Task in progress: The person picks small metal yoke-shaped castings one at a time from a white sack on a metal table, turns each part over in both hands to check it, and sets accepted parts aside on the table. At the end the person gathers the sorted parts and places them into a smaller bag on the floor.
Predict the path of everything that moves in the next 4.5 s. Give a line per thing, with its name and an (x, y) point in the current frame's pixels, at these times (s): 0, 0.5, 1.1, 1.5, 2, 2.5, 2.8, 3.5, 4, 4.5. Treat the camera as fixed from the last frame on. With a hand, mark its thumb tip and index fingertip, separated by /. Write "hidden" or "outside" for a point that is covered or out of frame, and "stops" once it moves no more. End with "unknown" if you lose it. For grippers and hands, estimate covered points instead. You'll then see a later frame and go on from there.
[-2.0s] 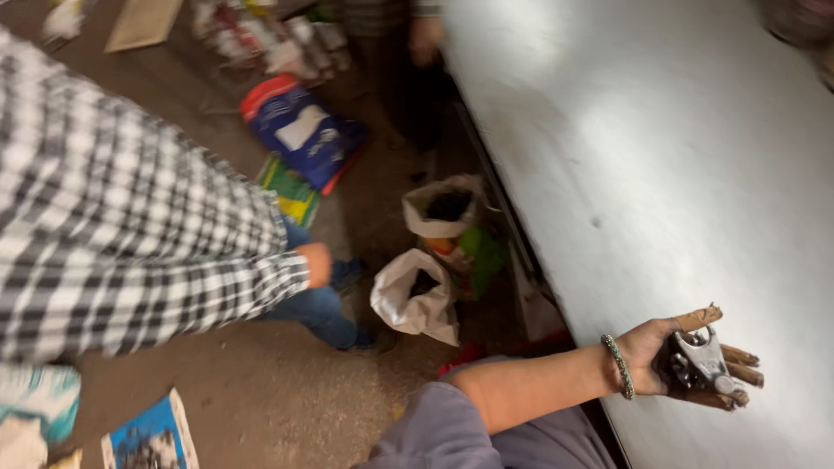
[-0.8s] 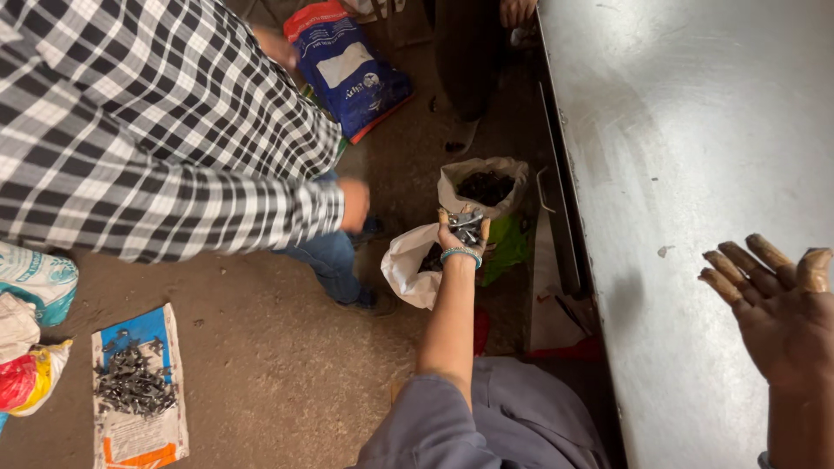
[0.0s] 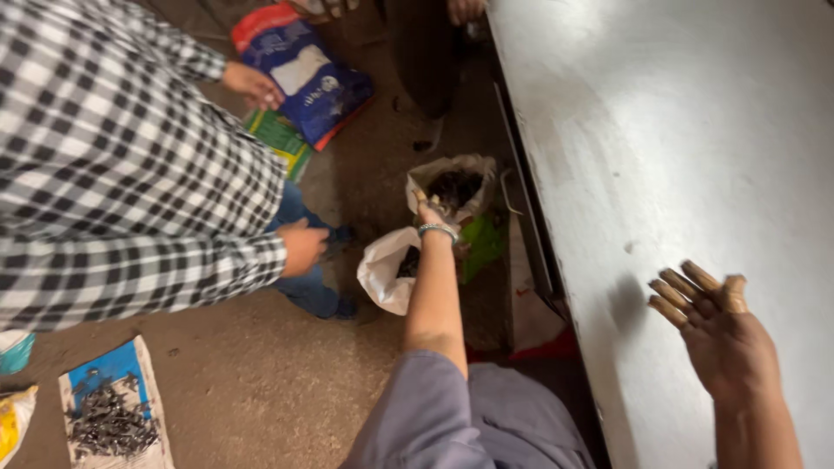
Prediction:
left hand: (411, 183)/(439, 188) (455, 176)/(484, 170) (569, 137)/(623, 120) (776, 429)/(788, 378) outside outside outside outside outside outside
right hand: (745, 270)/(685, 269) (766, 436)/(711, 410) outside outside outside outside outside outside outside outside

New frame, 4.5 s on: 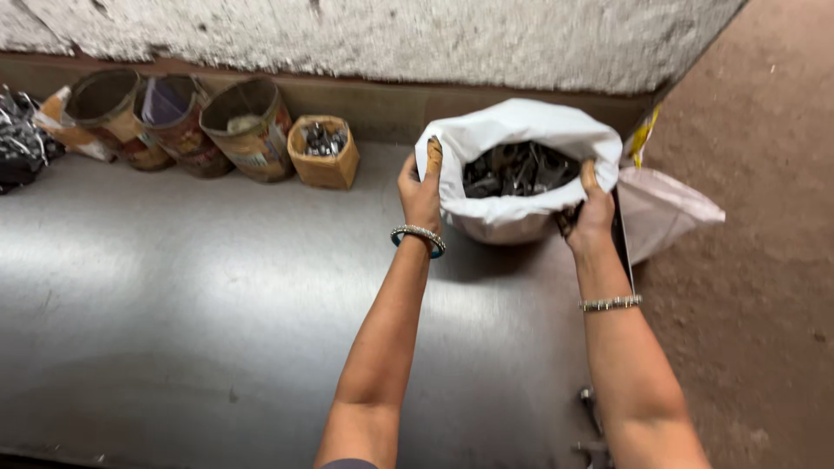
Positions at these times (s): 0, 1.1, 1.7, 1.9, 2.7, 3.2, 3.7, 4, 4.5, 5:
large white sack of castings: (519, 172) (505, 271) stops
metal yoke casting: (590, 406) (590, 406) (560, 419) (553, 425) (524, 448) (483, 459) (493, 441) (482, 427) (482, 434) (510, 435)
metal yoke casting: (594, 455) (594, 455) (594, 455) (594, 455) (586, 455) (506, 441) (468, 443) (458, 433) (465, 447) outside
metal yoke casting: outside outside outside outside outside outside outside outside (542, 461) (496, 450)
left hand: (438, 152)/(432, 146) (490, 391)/(476, 351) (503, 439)/(491, 403) (497, 442)/(490, 405) (510, 458)/(524, 427) (480, 416)/(503, 426) (439, 398)/(489, 422) (423, 393)/(479, 412) (436, 402)/(482, 410) (456, 403)/(509, 416)
right hand: (590, 159)/(579, 156) outside/(661, 439) (557, 427)/(558, 400) (527, 467)/(520, 437) outside/(597, 439) outside/(539, 459) outside outside/(592, 456) outside outside

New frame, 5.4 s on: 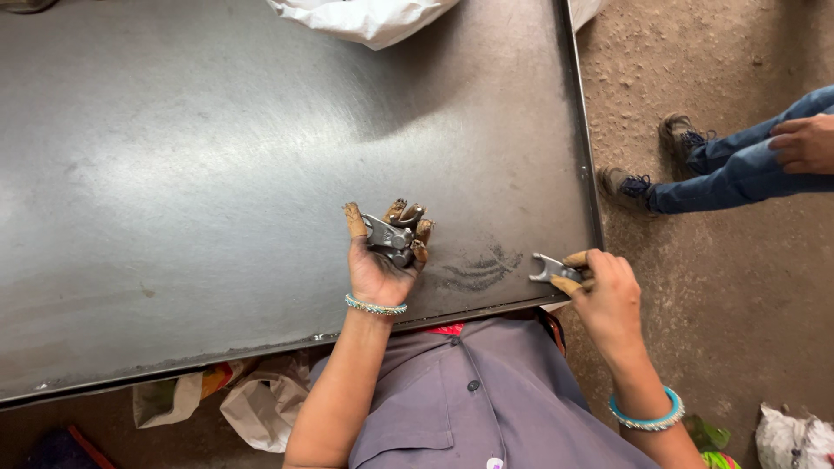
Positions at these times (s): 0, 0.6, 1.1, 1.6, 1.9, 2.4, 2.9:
metal yoke casting: (408, 219) (396, 227) (417, 229) (427, 222) hidden hidden hidden
metal yoke casting: (395, 254) (376, 267) (391, 267) (393, 268) hidden hidden hidden
metal yoke casting: (387, 236) (373, 246) (392, 246) (410, 244) (396, 233) (210, 295) (144, 460)
metal yoke casting: (554, 270) (510, 228) (518, 216) (486, 218) (412, 226) (209, 300) (144, 456)
left hand: (348, 210)/(400, 206) (335, 225)/(387, 215) (368, 226)/(411, 213) (387, 219)/(423, 208) (402, 217)/(411, 201) (217, 266)/(223, 241) (128, 445)/(139, 438)
right hand: (555, 279)/(570, 262) (509, 238)/(530, 222) (537, 215)/(527, 211) (509, 218)/(505, 213) (444, 225)/(451, 211) (327, 271)/(326, 239) (276, 357)/(244, 333)

